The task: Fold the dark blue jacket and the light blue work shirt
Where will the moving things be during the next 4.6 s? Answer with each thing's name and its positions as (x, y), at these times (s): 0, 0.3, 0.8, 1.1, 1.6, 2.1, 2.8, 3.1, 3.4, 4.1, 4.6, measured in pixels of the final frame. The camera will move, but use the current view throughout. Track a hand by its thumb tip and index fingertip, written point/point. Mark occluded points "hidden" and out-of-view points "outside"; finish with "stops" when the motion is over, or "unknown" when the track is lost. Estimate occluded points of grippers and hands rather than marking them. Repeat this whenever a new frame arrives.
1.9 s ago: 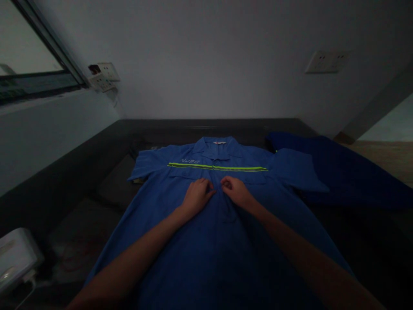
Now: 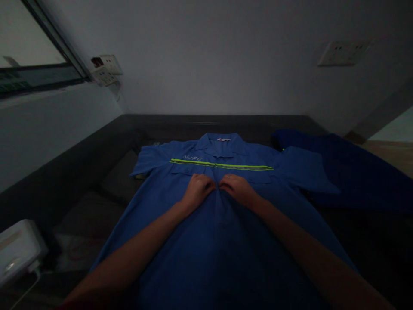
left hand: (214, 187)/(214, 189) (212, 188)/(214, 189) (212, 187)/(214, 190) (211, 189)/(214, 189) (218, 186)/(213, 191) (215, 188)/(212, 190) (217, 189)/(211, 191) (217, 190)/(212, 190) (216, 190)/(211, 190) (215, 188)/(213, 189) (215, 188)/(218, 178)
right hand: (221, 187)/(219, 189) (221, 187)/(220, 190) (220, 188)/(220, 190) (219, 188)/(220, 190) (220, 187)/(221, 189) (219, 186)/(223, 188) (219, 185)/(221, 187) (219, 184)/(220, 187) (219, 184)/(220, 186) (218, 184)/(221, 187) (224, 185)/(224, 178)

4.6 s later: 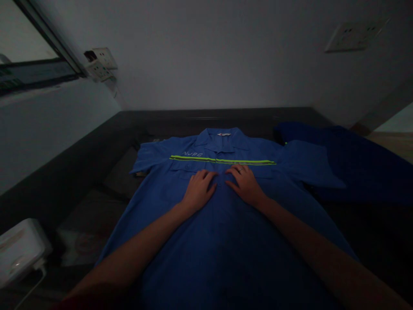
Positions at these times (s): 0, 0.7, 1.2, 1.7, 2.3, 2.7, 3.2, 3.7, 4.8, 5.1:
left hand: (216, 184)/(218, 174) (217, 196)/(221, 181) (215, 203)/(223, 196) (209, 207)/(217, 207) (219, 227)/(219, 222) (220, 227)/(217, 227) (220, 225)/(217, 226) (219, 225)/(217, 225) (215, 223)/(219, 227) (213, 221)/(217, 225)
right hand: (226, 181)/(225, 174) (231, 200)/(228, 183) (234, 208)/(228, 200) (215, 235)/(221, 233) (235, 230)/(228, 226) (227, 226)/(225, 222) (230, 218)/(226, 216) (226, 222)/(225, 226) (228, 224)/(225, 225) (226, 221)/(222, 224)

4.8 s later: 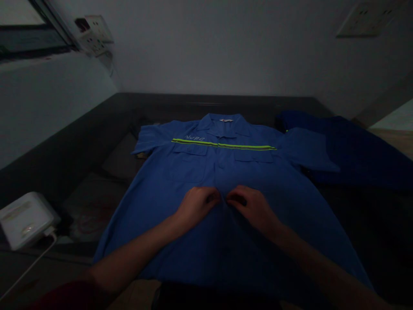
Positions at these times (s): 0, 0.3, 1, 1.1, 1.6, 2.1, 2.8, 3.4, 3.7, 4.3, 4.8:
left hand: (217, 200)/(220, 203) (214, 198)/(218, 202) (216, 200)/(220, 195) (216, 199)/(220, 193) (218, 194)/(218, 199) (218, 200)/(219, 202) (218, 200)/(217, 204) (221, 199)/(216, 205) stops
right hand: (229, 200)/(226, 201) (226, 198)/(223, 200) (225, 201)/(223, 202) (225, 200)/(223, 202) (226, 200)/(225, 203) (227, 199)/(226, 201) (225, 199)/(223, 202) (226, 198)/(226, 203) (227, 198)/(227, 203) (222, 198)/(221, 198) (222, 195)/(222, 198)

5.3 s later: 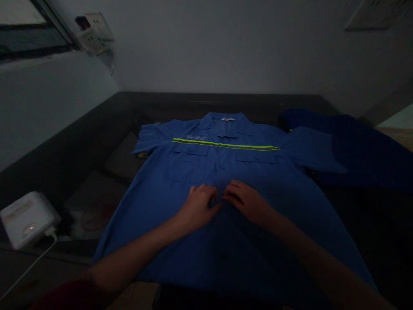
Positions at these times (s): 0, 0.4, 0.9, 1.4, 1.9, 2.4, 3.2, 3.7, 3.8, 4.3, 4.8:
light blue work shirt: (223, 171) (222, 170) (222, 171) (221, 171) (222, 172) (222, 172) (222, 176) (223, 178) stops
left hand: (219, 204)/(215, 205) (219, 203)/(215, 204) (219, 201)/(215, 205) (219, 203)/(213, 206) (221, 208)/(229, 191) (222, 224)/(231, 205) (207, 252)/(215, 251) (217, 268)/(217, 260) (217, 266)/(217, 262) (219, 268)/(218, 269) (219, 267)/(219, 270)
right hand: (224, 197)/(226, 201) (224, 197)/(225, 203) (225, 197)/(226, 200) (234, 200)/(227, 189) (238, 209)/(229, 193) (245, 225)/(240, 200) (221, 270)/(226, 271) (237, 271)/(231, 267) (237, 271)/(231, 265) (239, 272)/(232, 261) (229, 277)/(227, 266)

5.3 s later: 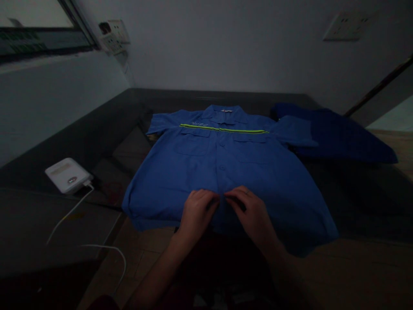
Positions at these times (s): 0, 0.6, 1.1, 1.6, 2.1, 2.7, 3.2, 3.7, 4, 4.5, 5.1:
left hand: (216, 200)/(220, 203) (214, 200)/(219, 200) (217, 198)/(216, 189) (215, 196)/(216, 193) (217, 201)/(218, 191) (215, 203)/(218, 192) (216, 202)/(220, 194) (215, 200)/(221, 194) (216, 197)/(220, 194) (216, 197)/(221, 195) (188, 164)/(193, 162)
right hand: (230, 197)/(223, 197) (228, 196)/(220, 199) (224, 198)/(218, 202) (222, 198)/(219, 200) (224, 194)/(224, 198) (222, 193)/(224, 198) (223, 193)/(224, 198) (222, 194)/(223, 199) (224, 198)/(222, 195) (228, 197)/(223, 193) (265, 170)/(261, 165)

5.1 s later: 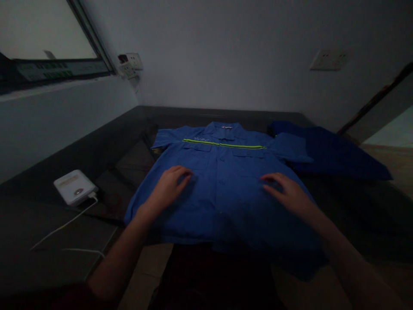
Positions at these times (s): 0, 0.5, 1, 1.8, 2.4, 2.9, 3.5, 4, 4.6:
left hand: (190, 177)/(195, 176) (186, 130)/(188, 127) (190, 129)/(188, 128) (190, 124)/(190, 123) (209, 148)/(213, 144) (209, 172)/(215, 165) (217, 207)/(221, 207) (206, 232)/(209, 238) (216, 249)/(219, 240)
right hand: (264, 185)/(260, 180) (262, 135)/(260, 133) (252, 135)/(254, 133) (252, 128)/(252, 127) (241, 140)/(241, 136) (240, 171)/(236, 161) (223, 238)/(218, 233) (225, 245)/(220, 242) (235, 235)/(233, 237)

